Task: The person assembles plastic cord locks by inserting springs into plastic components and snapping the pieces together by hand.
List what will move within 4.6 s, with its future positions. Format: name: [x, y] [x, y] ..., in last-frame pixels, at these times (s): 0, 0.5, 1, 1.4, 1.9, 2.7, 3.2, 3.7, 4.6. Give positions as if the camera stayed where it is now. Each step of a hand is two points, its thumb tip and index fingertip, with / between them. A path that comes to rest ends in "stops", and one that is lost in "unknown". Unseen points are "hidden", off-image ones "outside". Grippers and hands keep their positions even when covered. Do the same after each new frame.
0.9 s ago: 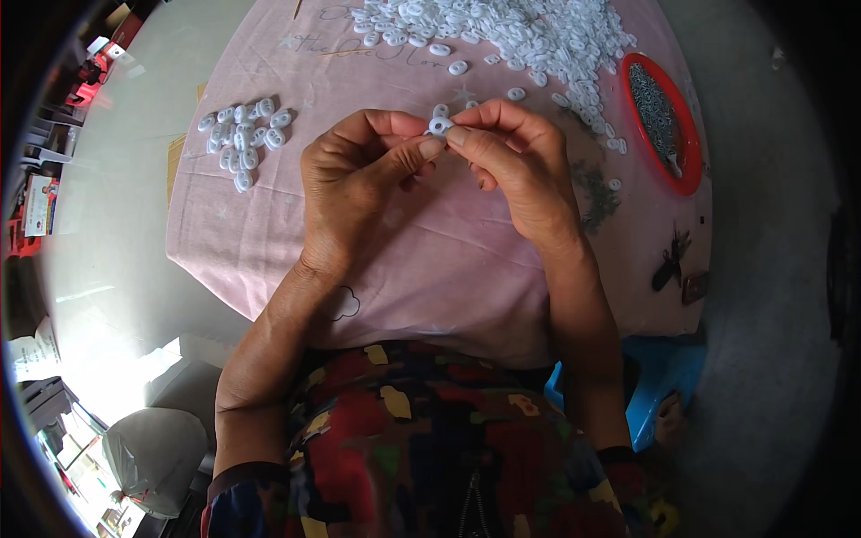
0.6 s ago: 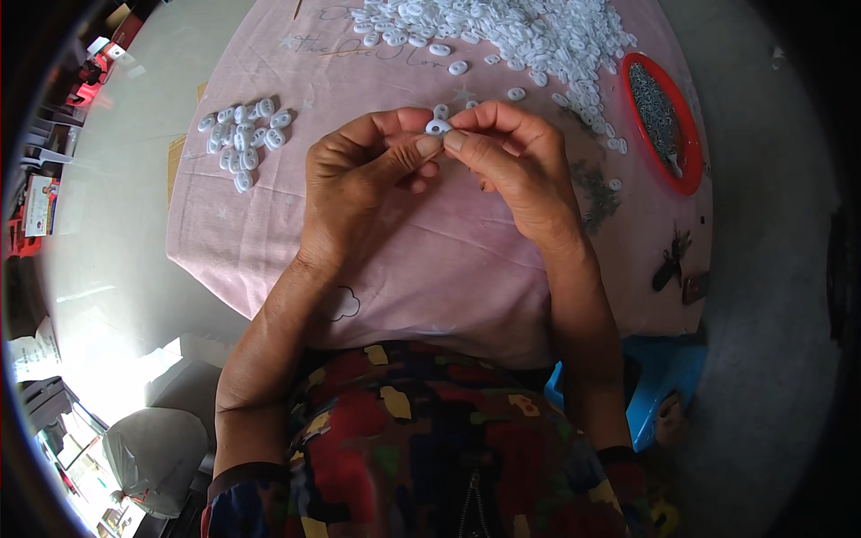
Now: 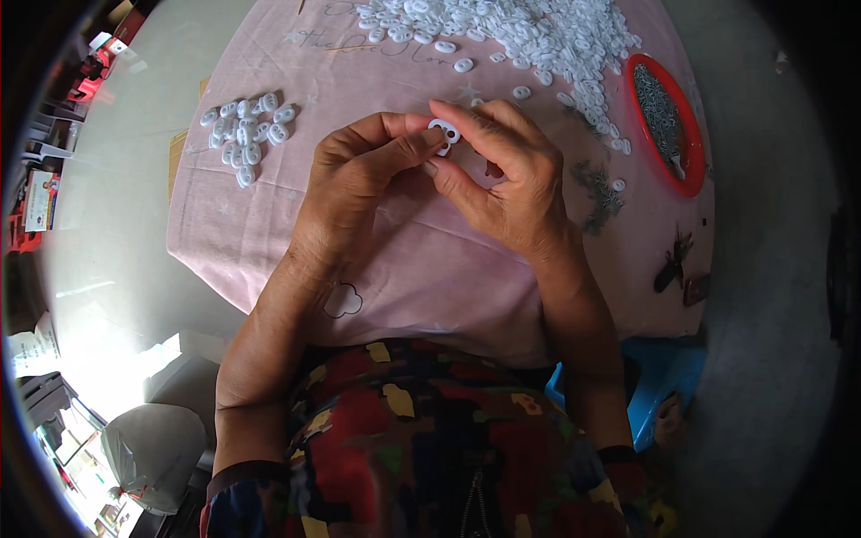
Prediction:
white plastic cord lock: [443, 136] [448, 143] [443, 144] [442, 152] [447, 154] [441, 166] [432, 173] [433, 181] [423, 164]
left hand: [419, 133]/[432, 129] [417, 133]/[431, 138] [420, 129]/[432, 141] [418, 137]/[428, 150] [425, 144]/[432, 159] [424, 154]/[423, 165] [419, 164]/[418, 169] [421, 171]/[417, 178] [407, 160]/[407, 165]
right hand: [438, 158]/[437, 101] [446, 160]/[441, 104] [439, 162]/[436, 107] [439, 165]/[431, 121] [444, 162]/[435, 125] [430, 185]/[454, 162] [420, 190]/[447, 171] [422, 192]/[446, 178] [436, 178]/[457, 161]

